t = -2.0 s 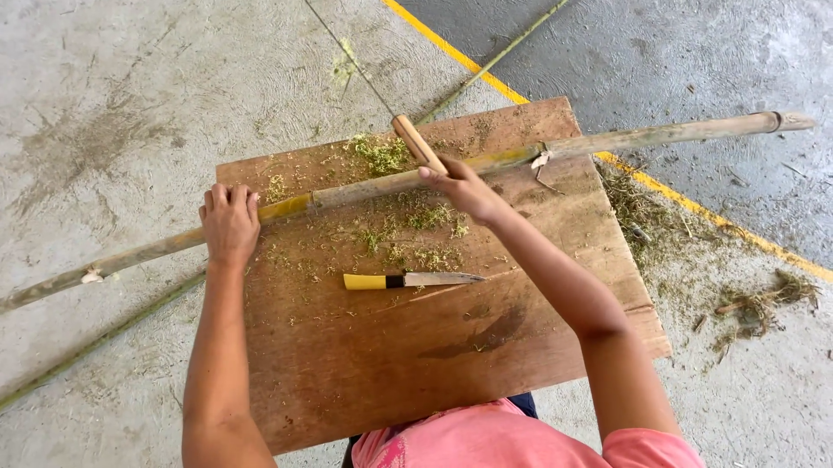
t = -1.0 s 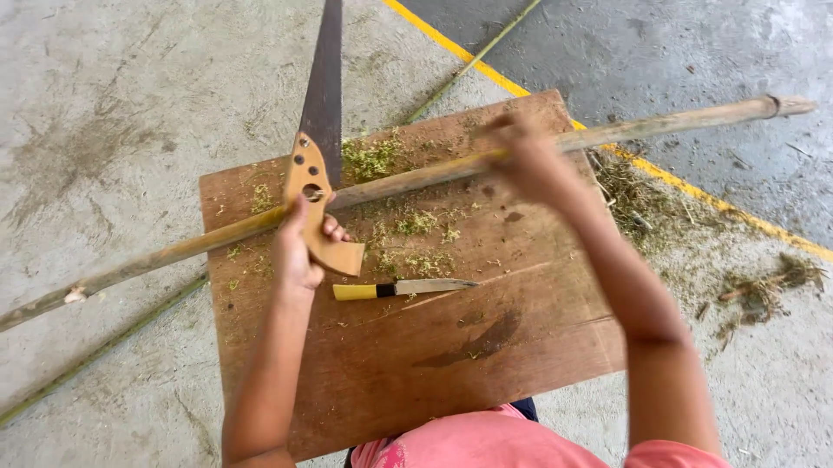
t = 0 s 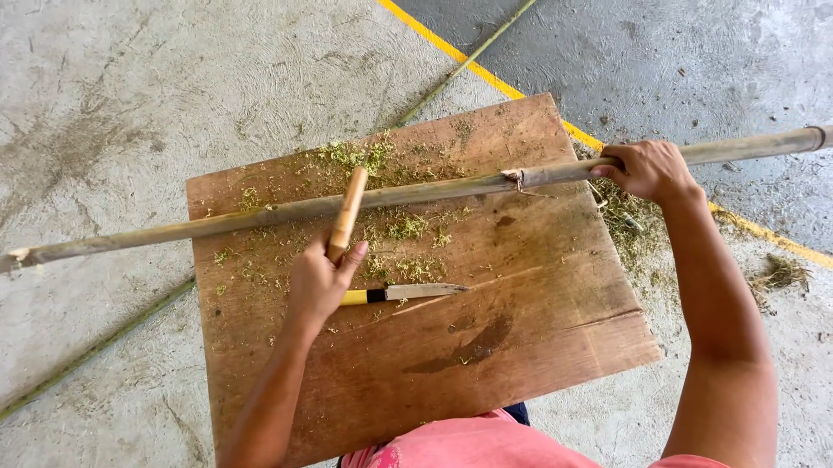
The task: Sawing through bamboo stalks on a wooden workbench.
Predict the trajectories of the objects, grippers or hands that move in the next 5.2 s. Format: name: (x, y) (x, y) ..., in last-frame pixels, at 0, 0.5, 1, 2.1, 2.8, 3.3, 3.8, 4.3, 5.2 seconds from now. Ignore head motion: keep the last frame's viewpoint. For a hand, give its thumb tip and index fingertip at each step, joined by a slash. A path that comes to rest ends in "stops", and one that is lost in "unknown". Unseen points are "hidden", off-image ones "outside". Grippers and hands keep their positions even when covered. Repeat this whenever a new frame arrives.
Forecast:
hand saw with wooden handle: (357, 179) (399, 178) (413, 188) (362, 143) (306, 74) (309, 92) (330, 113) (326, 104) (342, 175)
long thick bamboo stalk: (384, 196) (376, 190) (374, 188) (384, 145) (385, 155) (389, 170) (407, 182) (391, 177) (386, 174)
left hand: (360, 239)/(349, 238) (391, 249)/(361, 224) (400, 262)/(370, 234) (370, 220)/(346, 204) (304, 128)/(304, 133) (310, 161)/(300, 174) (325, 181)/(318, 193) (325, 170)/(320, 179) (345, 245)/(325, 214)
right hand: (593, 171)/(612, 166) (587, 153)/(598, 160) (597, 142)/(604, 160) (592, 160)/(610, 145) (607, 158)/(609, 151) (609, 155)/(620, 142) (608, 177)/(625, 127) (408, 188)/(411, 160) (407, 176)/(424, 158)

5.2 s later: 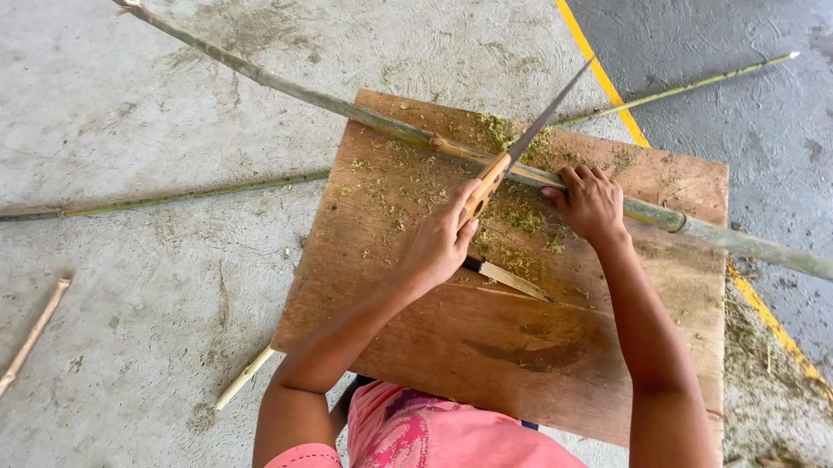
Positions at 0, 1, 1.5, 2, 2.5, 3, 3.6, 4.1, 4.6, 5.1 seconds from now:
hand saw with wooden handle: (509, 157) (494, 173) (427, 169) (384, 154) (431, 182) (418, 214) (412, 224) (430, 183) (424, 201) (416, 170)
long thick bamboo stalk: (531, 177) (525, 174) (462, 169) (427, 156) (466, 172) stops
left hand: (475, 220)/(474, 184) (466, 246)/(468, 207) (405, 243)/(399, 201) (365, 225)/(353, 187) (408, 258)/(403, 218) (396, 295)/(392, 254) (389, 311)/(383, 267) (409, 259)/(409, 218) (402, 285)/(400, 243) (393, 233)/(368, 195)
right hand: (542, 188)/(562, 180) (525, 186)/(547, 179) (463, 181)/(487, 171) (427, 166)/(449, 154) (468, 183)/(492, 177) (463, 181)/(494, 182) (461, 180)/(494, 185) (462, 183)/(492, 180) (462, 183)/(489, 173) (464, 179)/(494, 185)

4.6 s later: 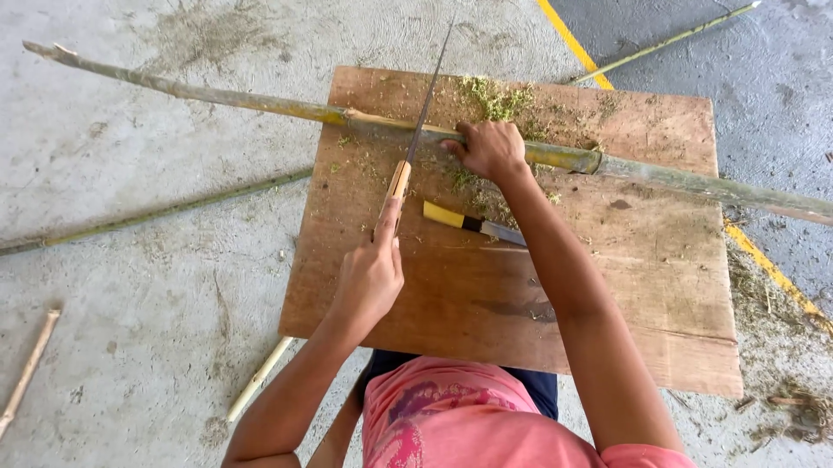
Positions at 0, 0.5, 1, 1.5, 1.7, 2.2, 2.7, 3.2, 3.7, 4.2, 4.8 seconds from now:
hand saw with wooden handle: (406, 162) (395, 144) (396, 150) (396, 149) (396, 149) (396, 149) (398, 147) (413, 128) (415, 126) (413, 126) (413, 139)
knife with yellow handle: (487, 227) (487, 227) (487, 227) (548, 206) (580, 195) (608, 242) stops
left hand: (393, 241)/(387, 195) (379, 201)/(350, 167) (410, 216)/(392, 174) (495, 220)/(507, 212) (538, 237)/(543, 223) (512, 239)/(517, 240) (390, 213)/(354, 204) (397, 201)/(383, 159) (403, 195)/(391, 154) (400, 192)/(392, 154) (397, 211)/(392, 173)

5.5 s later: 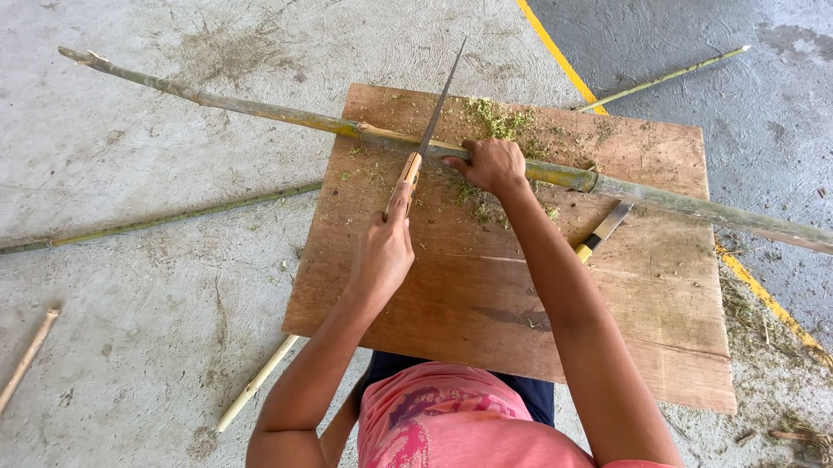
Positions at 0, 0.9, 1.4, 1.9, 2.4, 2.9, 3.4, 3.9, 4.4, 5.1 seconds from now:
hand saw with wooden handle: (419, 155) (419, 156) (424, 150) (427, 130) (453, 149) (468, 161) stops
long thick bamboo stalk: (449, 152) (449, 153) (459, 136) (459, 97) (482, 135) (496, 151) stops
left hand: (404, 219)/(400, 180) (403, 223)/(398, 184) (408, 220)/(399, 182) (416, 213)/(398, 173) (432, 216)/(423, 177) (446, 225)/(447, 192) (457, 230)/(454, 193) stops
right hand: (444, 165)/(469, 153) (443, 166)/(476, 163) (459, 150)/(491, 146) (470, 119)/(519, 98) (490, 153)/(523, 149) (497, 167)/(521, 162) (494, 168)/(518, 155) (493, 169)/(520, 161) (492, 168)/(521, 162) (492, 167)/(522, 167)

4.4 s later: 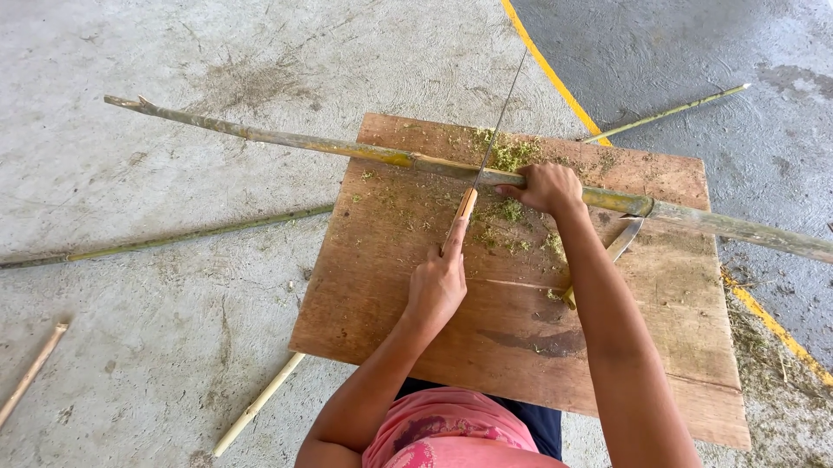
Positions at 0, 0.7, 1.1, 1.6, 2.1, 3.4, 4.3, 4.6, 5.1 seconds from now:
hand saw with wooden handle: (475, 186) (475, 186) (475, 188) (474, 187) (474, 185) (377, 156) (371, 171) (462, 192) (464, 185)
left hand: (461, 254)/(456, 216) (462, 256)/(459, 217) (461, 255)/(456, 218) (460, 258)/(457, 218) (459, 255)/(457, 215) (379, 229)/(364, 189) (370, 236)/(353, 197) (435, 259)/(423, 218) (438, 257)/(423, 216)

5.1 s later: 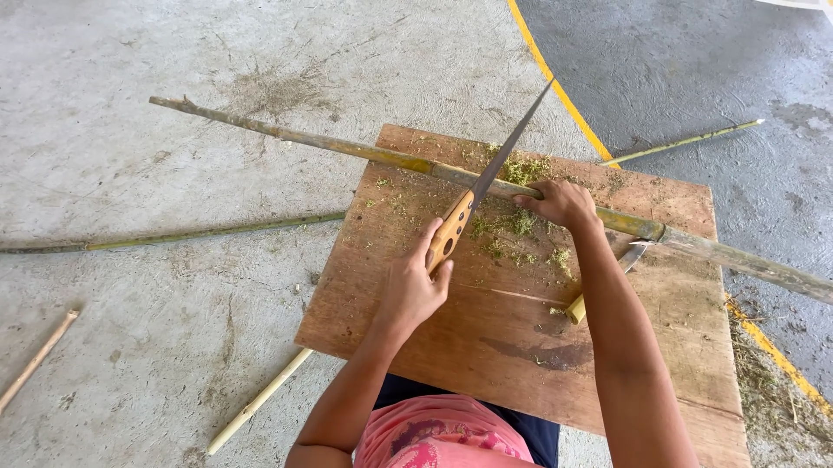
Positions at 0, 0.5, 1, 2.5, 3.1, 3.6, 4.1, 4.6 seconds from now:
hand saw with wooden handle: (475, 192) (472, 197) (460, 188) (456, 190) (458, 190) (469, 200) stops
long thick bamboo stalk: (512, 191) (513, 186) (511, 188) (494, 197) (490, 206) (490, 203) stops
left hand: (447, 260)/(434, 220) (448, 255)/(441, 220) (436, 254)/(427, 218) (440, 253)/(429, 219) (441, 250)/(431, 216) (449, 257)/(443, 224) (456, 263)/(457, 222) (454, 263)/(458, 225)
right hand: (513, 201)/(531, 199) (510, 199)/(535, 203) (512, 204)/(539, 205) (494, 207)/(509, 197) (508, 217)/(507, 199) (498, 215)/(503, 197) (484, 208)/(497, 193) (487, 205)/(500, 192)

